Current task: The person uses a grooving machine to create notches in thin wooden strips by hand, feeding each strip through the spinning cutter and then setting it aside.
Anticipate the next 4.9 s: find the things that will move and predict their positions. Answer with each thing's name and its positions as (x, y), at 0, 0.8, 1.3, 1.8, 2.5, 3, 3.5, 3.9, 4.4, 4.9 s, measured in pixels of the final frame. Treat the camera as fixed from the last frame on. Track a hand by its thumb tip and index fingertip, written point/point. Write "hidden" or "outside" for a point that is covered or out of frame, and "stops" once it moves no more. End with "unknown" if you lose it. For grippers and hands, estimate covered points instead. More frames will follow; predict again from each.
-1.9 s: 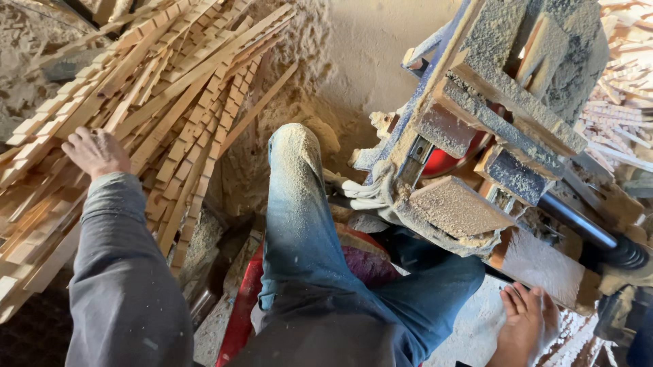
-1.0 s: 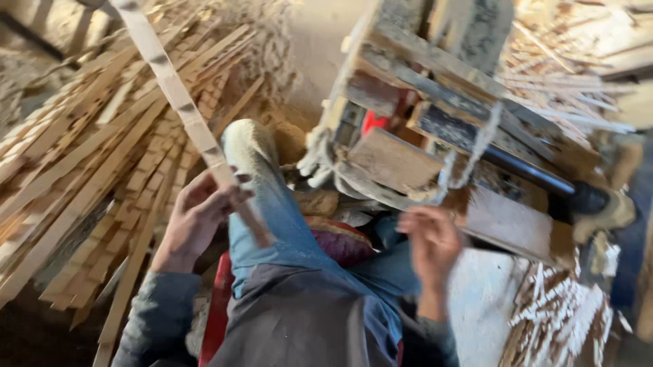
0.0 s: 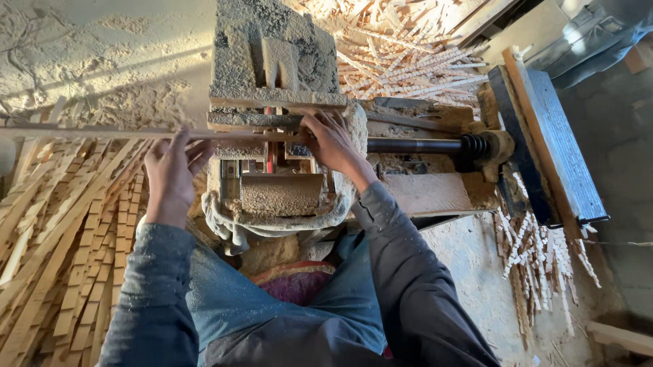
long notched wooden strip: (133, 134) (149, 155) (153, 137) (167, 142) (186, 121) (194, 134) (238, 136) (274, 143) (276, 141) (305, 123)
sawdust-covered sliding carriage of the grooving machine: (278, 100) (282, 119) (282, 102) (281, 110) (286, 93) (283, 104) (285, 104) (283, 110) (286, 109) (281, 90)
left hand: (184, 126)/(186, 134) (234, 160)/(236, 134) (235, 134)/(233, 125) (233, 147)/(236, 129) (221, 122)/(227, 110) (228, 129)/(230, 119) (239, 132)/(240, 120) (234, 145)/(238, 128) (236, 145)/(237, 128) (240, 118)/(241, 109)
right hand: (301, 135)/(302, 128) (308, 149)/(315, 154) (302, 130)/(301, 128) (325, 137)/(330, 136) (347, 122)/(359, 124) (361, 127)/(383, 131) (389, 131)/(414, 121) (411, 143)/(444, 134) (347, 141)/(372, 110) (359, 125)/(384, 107)

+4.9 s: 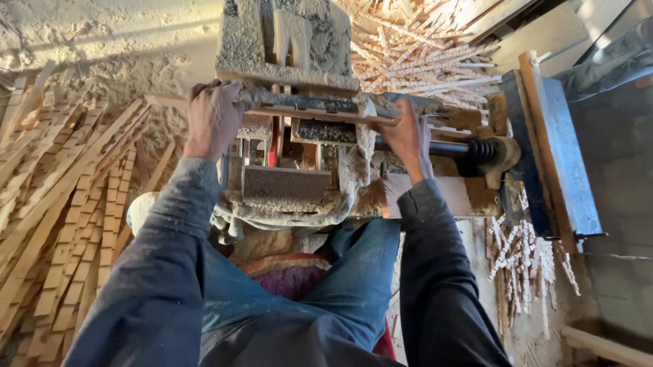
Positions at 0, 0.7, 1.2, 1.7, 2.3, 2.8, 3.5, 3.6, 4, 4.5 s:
long notched wooden strip: (311, 115) (345, 138) (365, 131) (382, 135) (347, 103) (176, 99) (144, 129) (145, 129) (148, 122) (146, 121)
sawdust-covered sliding carriage of the grooving machine: (288, 76) (286, 92) (288, 82) (289, 92) stops
left hand: (242, 104)/(243, 94) (235, 122)/(238, 108) (242, 114)/(240, 101) (263, 121)/(243, 109) (223, 82)/(215, 75) (165, 106)/(167, 106) (127, 134)/(132, 123) (130, 134)/(137, 125) (249, 131)/(245, 104) (236, 125)/(240, 109)
right hand: (368, 122)/(395, 105) (405, 147)/(428, 126) (419, 147)/(444, 128) (445, 143)/(471, 126) (437, 191)/(444, 195) (331, 195)/(312, 197) (298, 135)/(298, 131) (295, 136)/(299, 131) (305, 125)/(305, 128) (300, 126)/(303, 127)

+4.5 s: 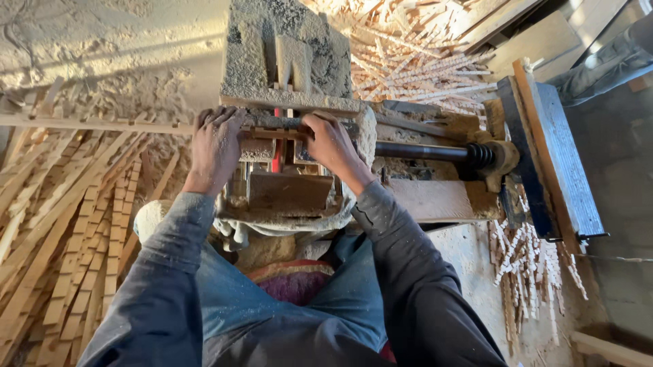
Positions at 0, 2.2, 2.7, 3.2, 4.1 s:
long notched wooden strip: (153, 127) (242, 137) (250, 125) (254, 124) (292, 126)
right hand: (301, 131)/(304, 132) (324, 144)/(339, 140) (324, 136)/(346, 110) (344, 134)/(372, 111) (414, 138)/(448, 119)

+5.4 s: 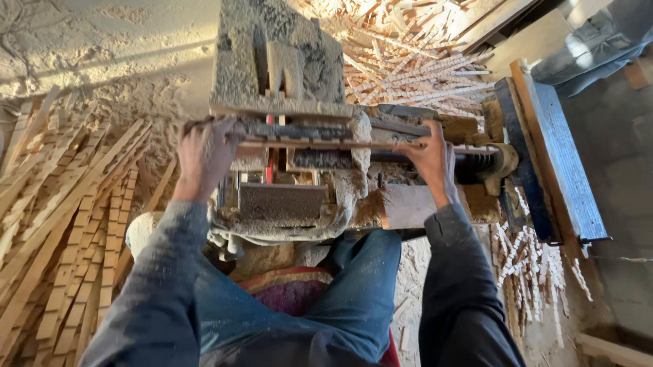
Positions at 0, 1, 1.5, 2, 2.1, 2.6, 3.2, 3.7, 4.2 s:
long notched wooden strip: (342, 145) (385, 161) (416, 157) (435, 145) (445, 105) hidden hidden hidden hidden
left hand: (233, 135)/(236, 124) (257, 143)/(256, 126) (233, 228)/(236, 228) (289, 290)/(296, 280) (302, 283)/(307, 274) (345, 281)/(351, 277) (282, 334)/(297, 321) (151, 303)/(166, 294) (56, 302)/(57, 298)
right hand: (396, 141)/(425, 119) (436, 167)/(461, 145) (396, 205)/(402, 195) (362, 216)/(369, 191) (402, 145)/(395, 143) (410, 105)/(414, 96) (388, 199)/(398, 182) (340, 211)/(347, 196) (309, 232)/(312, 215)

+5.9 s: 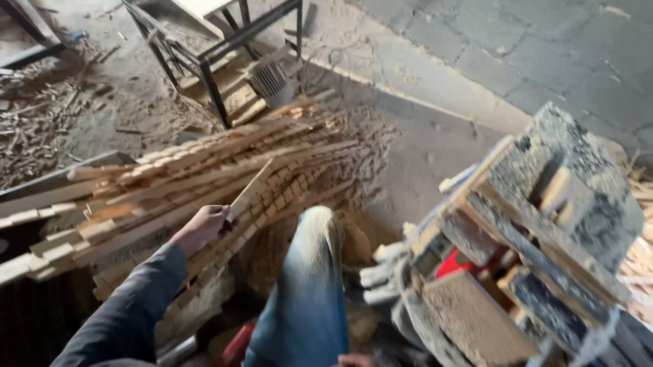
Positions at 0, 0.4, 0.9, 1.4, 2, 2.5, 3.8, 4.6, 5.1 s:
short notched wooden strip: (248, 192) (302, 228) (304, 280) (332, 281) outside (63, 174) outside (373, 345) (342, 323)
bunch of notched wooden strips: (255, 209) (255, 209) (255, 209) (255, 209) (255, 209) (255, 209) (255, 209) (255, 209) (208, 236)
left hand: (234, 207)/(240, 216) (291, 312)/(304, 284) (343, 357)/(348, 345) (342, 349)/(349, 352) (355, 331)/(361, 322) (93, 163)/(82, 178) (255, 343)/(259, 325) (221, 304)/(223, 297) (218, 268)/(215, 256)

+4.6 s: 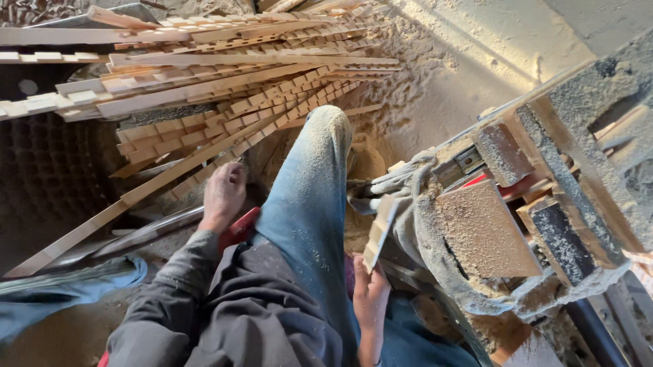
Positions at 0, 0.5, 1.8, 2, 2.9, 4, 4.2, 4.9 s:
short notched wooden strip: (379, 234) (351, 217) (354, 216) (354, 217) (355, 211) (394, 225) (419, 213) (524, 142)
bunch of notched wooden strips: (230, 117) (233, 115) (231, 114) (232, 116) (241, 111) (319, 116) (319, 116) hidden
left hand: (241, 172)/(243, 168) (239, 149)/(237, 138) (248, 129)/(246, 129) (250, 134)/(248, 133) (240, 137)/(240, 128) (382, 187)/(408, 190) (398, 167)/(414, 162) (498, 108)/(500, 115)
right hand: (360, 261)/(354, 263) (351, 253)/(353, 268) (346, 247)/(344, 250) (346, 248)/(344, 251) (346, 241)/(342, 237) (418, 258)/(407, 277) (546, 300)/(492, 279) (616, 222)/(610, 223)

